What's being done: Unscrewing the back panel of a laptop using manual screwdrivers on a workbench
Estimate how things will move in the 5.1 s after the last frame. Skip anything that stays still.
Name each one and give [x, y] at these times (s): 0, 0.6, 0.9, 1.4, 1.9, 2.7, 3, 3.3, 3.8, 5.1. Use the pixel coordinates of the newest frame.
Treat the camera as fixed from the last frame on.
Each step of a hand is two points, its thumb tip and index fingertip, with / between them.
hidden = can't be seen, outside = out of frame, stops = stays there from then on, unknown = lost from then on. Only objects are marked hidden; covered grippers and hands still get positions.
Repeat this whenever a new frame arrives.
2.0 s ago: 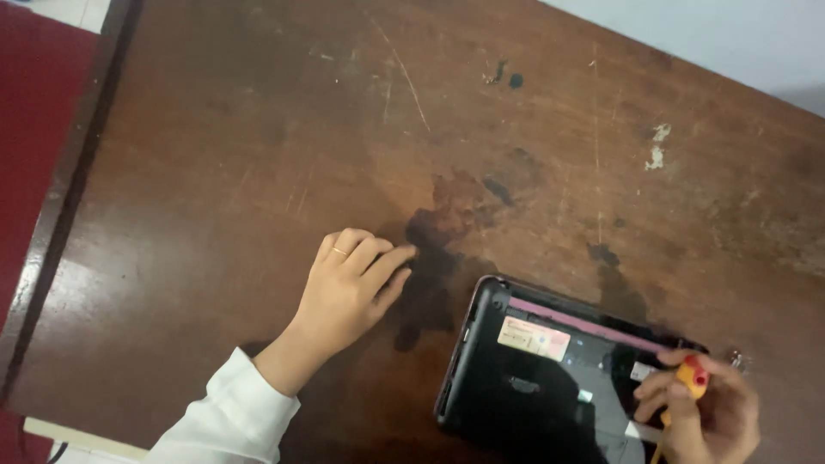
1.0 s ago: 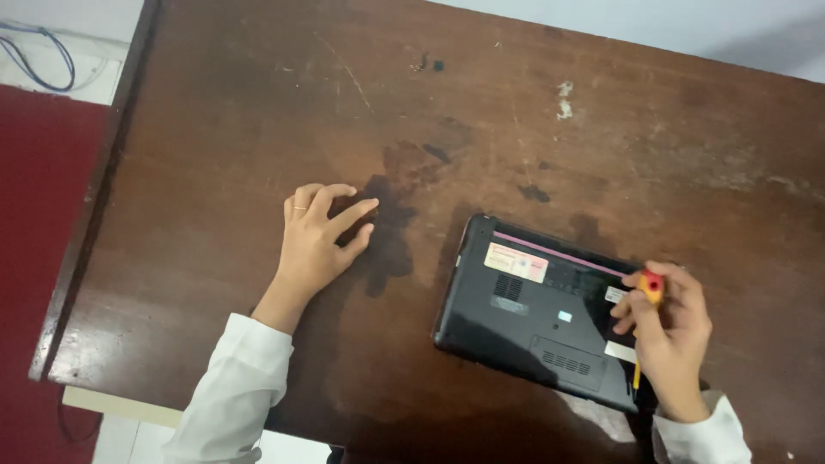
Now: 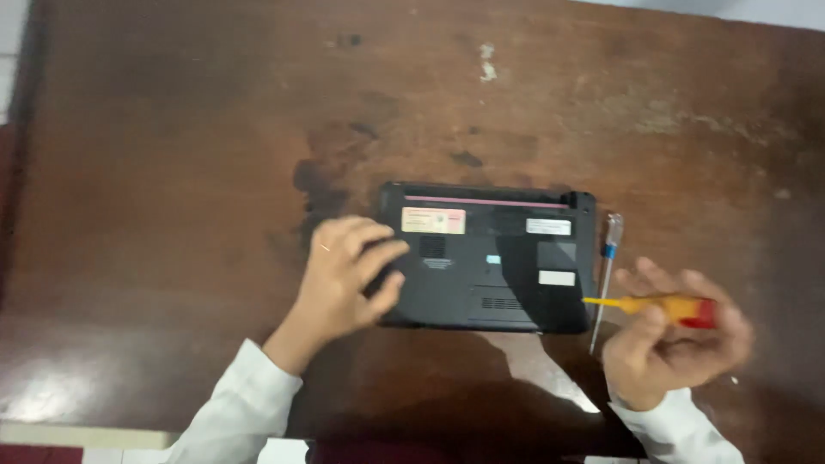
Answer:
yellow screwdriver with red cap: [657, 308] [693, 302] [690, 328] [665, 329] [648, 339] [676, 340] [643, 352] [637, 348] [641, 335] [645, 334]
left hand: [398, 270]/[403, 248] [532, 331]/[568, 282] [526, 327]/[568, 277] [531, 306]/[569, 279] [530, 323]/[551, 267] [530, 321]/[554, 271] [531, 325]/[552, 268] [526, 330]/[549, 269] [543, 328]/[548, 268] [537, 314]/[550, 269]
right hand: [664, 304]/[738, 313] [643, 287]/[750, 303] [642, 313]/[764, 349] [620, 313]/[698, 341] [585, 348]/[620, 310] [656, 333]/[703, 361] [633, 387]/[661, 393] [652, 388]/[646, 385] [698, 369]/[679, 359] [673, 358]/[692, 347]

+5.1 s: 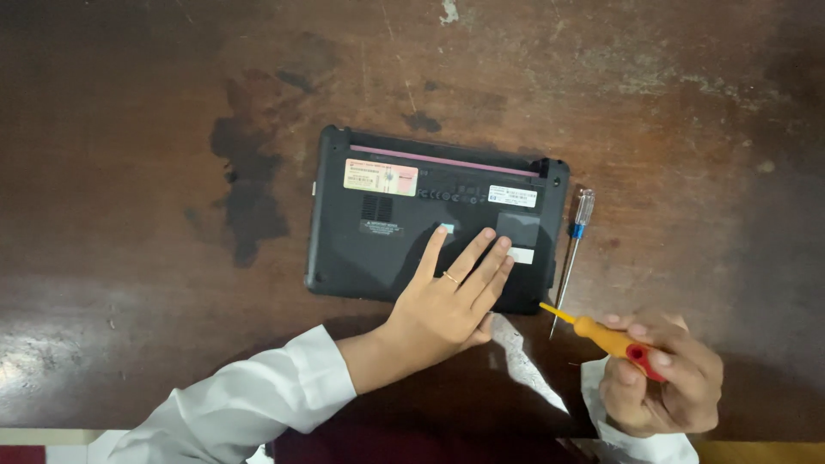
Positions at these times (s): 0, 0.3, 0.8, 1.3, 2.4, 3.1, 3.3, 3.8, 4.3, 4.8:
yellow screwdriver with red cap: [605, 336] [612, 336] [613, 335] [619, 337] [618, 341] [614, 335] [612, 345] [606, 353] [605, 337] [609, 333]
left hand: [494, 307]/[509, 259] [493, 308]/[511, 260] [493, 310]/[510, 261] [497, 316]/[510, 262] [531, 320]/[554, 277] [529, 322]/[556, 275] [530, 320]/[556, 279] stops
right hand: [631, 363]/[652, 354] [639, 389]/[649, 362] [643, 349]/[648, 352] [663, 384]/[647, 348] [658, 384]/[655, 355] [624, 361]/[649, 344] [619, 393]/[629, 357] [631, 398]/[621, 372] [622, 383]/[640, 355] [631, 363]/[650, 349]

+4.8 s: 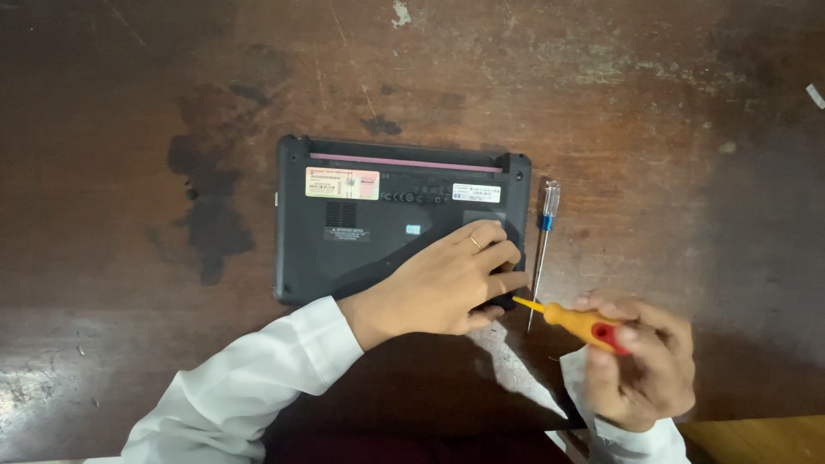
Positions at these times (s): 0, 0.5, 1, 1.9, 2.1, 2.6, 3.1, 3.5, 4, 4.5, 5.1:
yellow screwdriver with red cap: [575, 322] [580, 323] [576, 327] [577, 327] [581, 324] [580, 330] [579, 325] [581, 328] [584, 330] [589, 320] [591, 328]
left hand: [502, 317]/[528, 279] [502, 318]/[527, 279] [502, 316]/[527, 278] [502, 317]/[527, 278] [502, 318]/[527, 279] [502, 317]/[527, 279] [501, 317]/[525, 279] [506, 322]/[526, 285] [550, 317]/[577, 307] [513, 317]/[543, 273] [506, 310]/[523, 286]
right hand: [599, 350]/[614, 336] [614, 361]/[620, 333] [586, 349]/[612, 339] [596, 352]/[618, 342] [621, 360]/[624, 330] [605, 368]/[610, 345] [611, 365]/[620, 337] [627, 370]/[615, 338] [629, 349]/[627, 332] [635, 348]/[650, 328] [647, 347]/[648, 354]

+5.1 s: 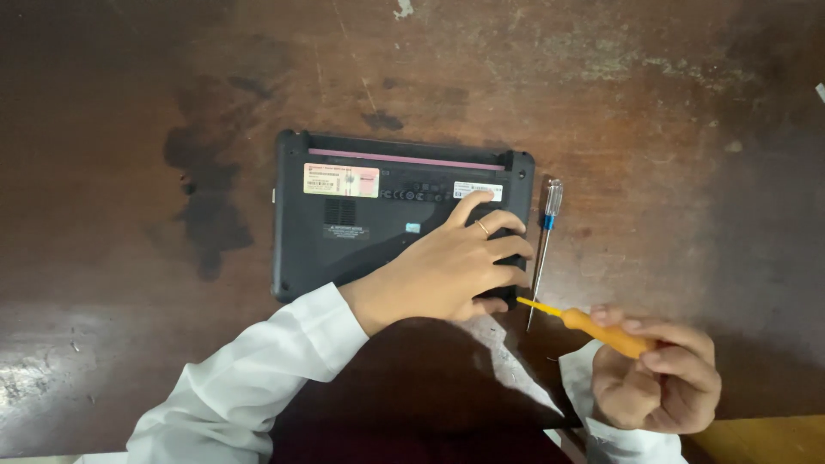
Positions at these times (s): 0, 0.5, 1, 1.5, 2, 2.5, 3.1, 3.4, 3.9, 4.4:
yellow screwdriver with red cap: [593, 327] [610, 328] [679, 310] [656, 240] [639, 222] [603, 270] [517, 281] [540, 260] [340, 329] [329, 329]
black laptop with pink stripe: [401, 222] [401, 222] [401, 222] [401, 222] [401, 222] [401, 222] [412, 229] [415, 222] [421, 206] [437, 207]
tiny black screw: hidden [517, 293] [348, 237] [166, 176] [192, 177] [177, 191] stops
left hand: [507, 308]/[525, 284] [512, 296]/[512, 293] [459, 287]/[446, 285] [154, 179]/[156, 177] [177, 179]/[180, 172] [170, 200]/[159, 182] [287, 288]/[284, 243] [294, 264]/[297, 247] [295, 261]/[300, 237] [296, 245]/[303, 223]
right hand: [650, 347]/[651, 355] [678, 359]/[680, 363] [744, 343]/[787, 316] [669, 230]/[694, 234] [656, 200]/[646, 217] [659, 241]/[667, 213] [526, 257]/[560, 221] [543, 233]/[573, 203] [342, 327]/[346, 348] [302, 348]/[293, 328]

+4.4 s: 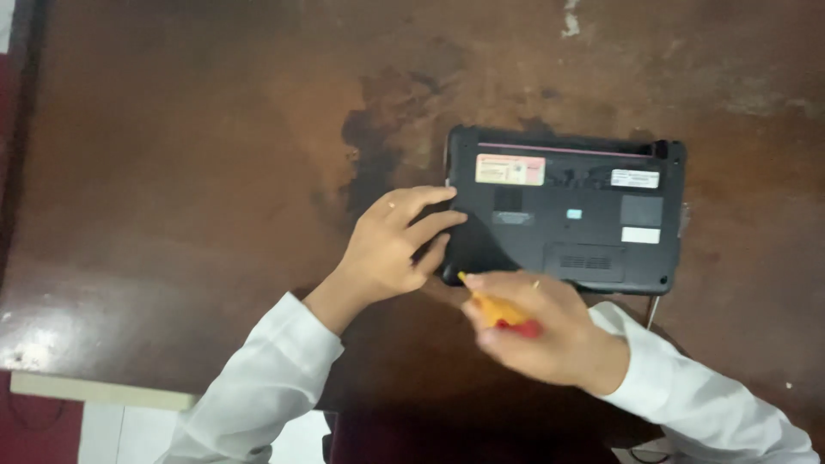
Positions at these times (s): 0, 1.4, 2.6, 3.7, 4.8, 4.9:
yellow screwdriver with red cap: [498, 311] [487, 278] [489, 273] hidden hidden hidden
left hand: [448, 234]/[461, 215] [455, 251]/[473, 213] [486, 279]/[480, 287] [478, 283]/[495, 257] [486, 283]/[500, 279] [484, 276]/[495, 282]
right hand: [464, 326]/[467, 304] [472, 286]/[479, 292] [496, 307]/[485, 305] [497, 300]/[463, 293] [496, 296]/[479, 283] [504, 290]/[482, 285]

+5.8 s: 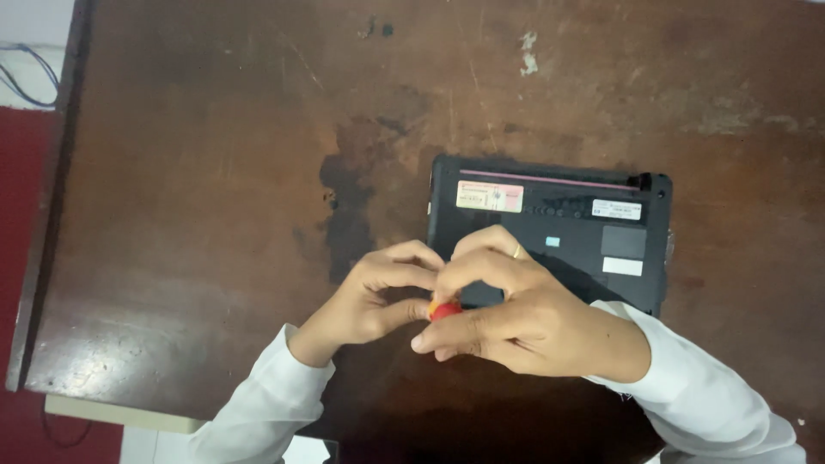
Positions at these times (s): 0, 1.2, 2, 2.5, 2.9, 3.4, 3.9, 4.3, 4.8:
yellow screwdriver with red cap: [442, 311] [450, 290] [444, 307] [454, 308] [449, 314] hidden hidden hidden [440, 301]
right hand: [436, 350]/[419, 343] [446, 306]/[426, 286] [457, 303]/[417, 298] [457, 308]/[426, 305] [440, 320]/[417, 302] [439, 322]/[414, 300] [438, 335]/[413, 299] [453, 314]/[406, 320] [454, 316]/[414, 317]

